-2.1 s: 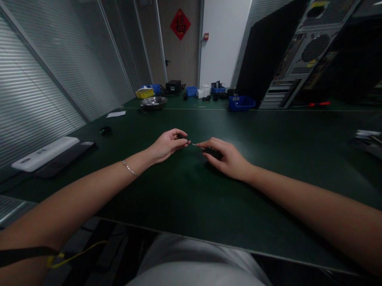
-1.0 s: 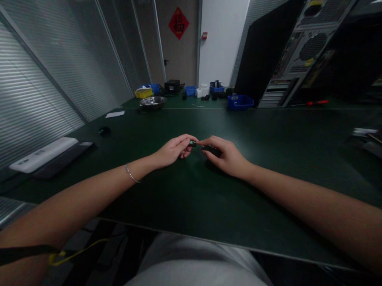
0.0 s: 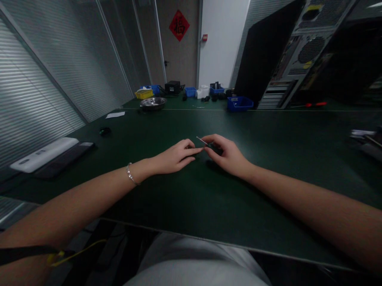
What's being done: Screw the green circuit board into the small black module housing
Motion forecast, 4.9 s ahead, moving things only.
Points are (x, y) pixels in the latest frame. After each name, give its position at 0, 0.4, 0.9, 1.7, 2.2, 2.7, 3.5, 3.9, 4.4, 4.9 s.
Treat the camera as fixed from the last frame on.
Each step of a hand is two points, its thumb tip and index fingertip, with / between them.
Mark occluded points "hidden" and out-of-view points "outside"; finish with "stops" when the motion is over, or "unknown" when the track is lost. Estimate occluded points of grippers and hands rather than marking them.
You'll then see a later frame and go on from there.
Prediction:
small green-handled screwdriver: (211, 145) (210, 146) (211, 150) (211, 147) (197, 154) (206, 141) (207, 140) stops
left hand: (193, 160)/(206, 151) (191, 153)/(201, 145) (193, 147)/(199, 141) (191, 159)/(201, 148) (187, 143)/(192, 140) (187, 142)/(192, 138) (192, 145)/(192, 141) (190, 145)/(192, 141) stops
right hand: (207, 150)/(200, 142) (207, 151)/(200, 144) (205, 152)/(199, 149) (206, 149)/(200, 147) (195, 160)/(191, 157) (199, 145)/(196, 142) (196, 141)/(198, 140) stops

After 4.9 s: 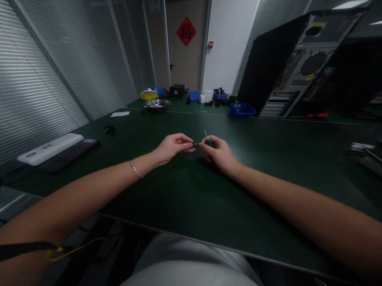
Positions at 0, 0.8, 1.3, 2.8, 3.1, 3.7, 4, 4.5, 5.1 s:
small green-handled screwdriver: (209, 142) (212, 143) (214, 142) (232, 166) (217, 137) (213, 144) (210, 146) (205, 149) (203, 147)
small black module housing: (195, 145) (192, 139) (193, 140) (196, 148) (195, 141) (196, 143) (196, 146) (118, 115) hidden
small green circuit board: (196, 145) (199, 144) (204, 142) (258, 189) (208, 137) (197, 145) (198, 147) hidden hidden
left hand: (192, 146)/(193, 142) (187, 139)/(187, 137) (189, 139)/(188, 137) (190, 146)/(191, 144) (190, 142)/(192, 136) (194, 147)/(194, 141) (196, 151)/(192, 146) (122, 113)/(121, 113) (119, 113)/(122, 113)
right hand: (199, 145)/(202, 145) (202, 145)/(205, 145) (207, 143)/(208, 142) (244, 178)/(249, 185) (211, 140)/(214, 142) (199, 145)/(202, 146) (197, 149)/(200, 149) (196, 152)/(197, 153) (198, 150)/(197, 146)

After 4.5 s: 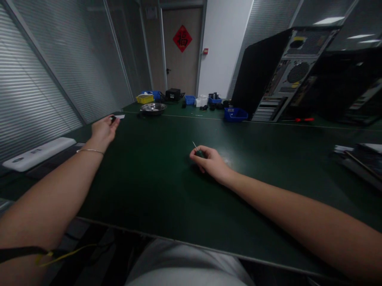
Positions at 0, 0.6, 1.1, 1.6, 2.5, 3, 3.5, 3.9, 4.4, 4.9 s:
small black module housing: hidden (109, 120) (180, 147) (183, 148) (186, 153) (186, 150) (185, 148) (179, 142) (183, 145) (184, 145)
small green circuit board: hidden hidden (179, 147) (183, 147) (186, 153) hidden hidden hidden (183, 146) (185, 144)
left hand: (117, 117)/(116, 117) (115, 117)/(118, 117) (185, 152)/(189, 145) (186, 152)/(191, 146) (186, 152)/(191, 150) (186, 150)/(191, 147) (186, 150)/(188, 145) (182, 146)/(184, 140) (186, 150)/(186, 142) (183, 149)/(191, 138)
right hand: (191, 156)/(191, 156) (192, 154)/(191, 150) (197, 152)/(190, 145) (196, 155)/(188, 149) (195, 157)/(191, 155) (195, 157)/(190, 156) (195, 157)/(190, 154) (196, 154)/(192, 151) (194, 153)/(191, 148) (195, 153)/(189, 147)

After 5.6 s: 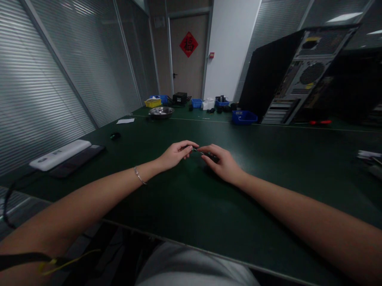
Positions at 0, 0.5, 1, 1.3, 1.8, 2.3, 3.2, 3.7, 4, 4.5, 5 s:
small green-handled screwdriver: (208, 155) (208, 155) (209, 156) (209, 155) (209, 156) (213, 153) (210, 155) (198, 166) (206, 154) (208, 153) (208, 152)
small black module housing: (193, 149) (192, 151) (191, 152) (192, 151) (192, 151) (194, 161) (185, 147) (191, 147) (189, 149) (192, 154) (192, 153)
small green circuit board: (193, 149) (193, 151) (192, 152) (192, 151) (193, 151) (192, 157) (190, 168) (193, 157) (195, 150) stops
left hand: (193, 148)/(199, 148) (192, 148)/(198, 148) (192, 146)/(196, 150) (192, 146)/(197, 150) (192, 146)/(196, 149) (197, 166)/(203, 164) (187, 151)/(194, 147) (192, 150)/(193, 146) (192, 153)/(194, 149) (197, 160)/(199, 155) (196, 159)/(198, 155)
right hand: (204, 157)/(198, 153) (204, 158)/(197, 152) (202, 159)/(196, 153) (202, 158)/(196, 153) (203, 158)/(197, 154) (206, 153)/(201, 150) (204, 157)/(199, 153) (193, 171)/(192, 168) (198, 158)/(195, 156) (200, 155)/(197, 153) (200, 155)/(198, 155)

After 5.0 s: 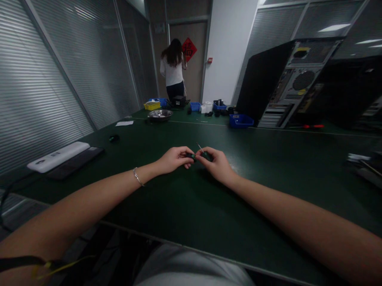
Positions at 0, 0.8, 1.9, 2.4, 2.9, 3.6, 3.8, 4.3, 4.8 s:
black module housing with green board: hidden hidden hidden hidden (136, 128) (186, 151) (187, 151) (187, 152) (190, 153)

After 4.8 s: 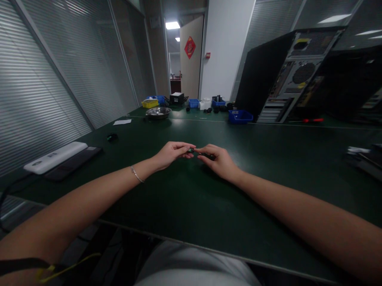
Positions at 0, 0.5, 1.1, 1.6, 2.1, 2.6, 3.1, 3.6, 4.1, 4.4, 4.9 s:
left hand: (192, 149)/(196, 148) (191, 150)/(196, 149) (190, 149)/(195, 148) (191, 149)/(195, 148) (190, 146)/(195, 146) (192, 151)/(198, 146) (195, 160)/(198, 154) (194, 162)/(195, 157) (187, 144)/(190, 142) (189, 147)/(192, 143) (189, 147)/(193, 144)
right hand: (200, 157)/(194, 151) (199, 158)/(193, 152) (199, 159)/(193, 152) (199, 159)/(192, 152) (198, 161)/(194, 157) (199, 160)/(191, 155) (196, 165)/(194, 157) (197, 165)/(193, 159) (201, 155)/(196, 149) stops

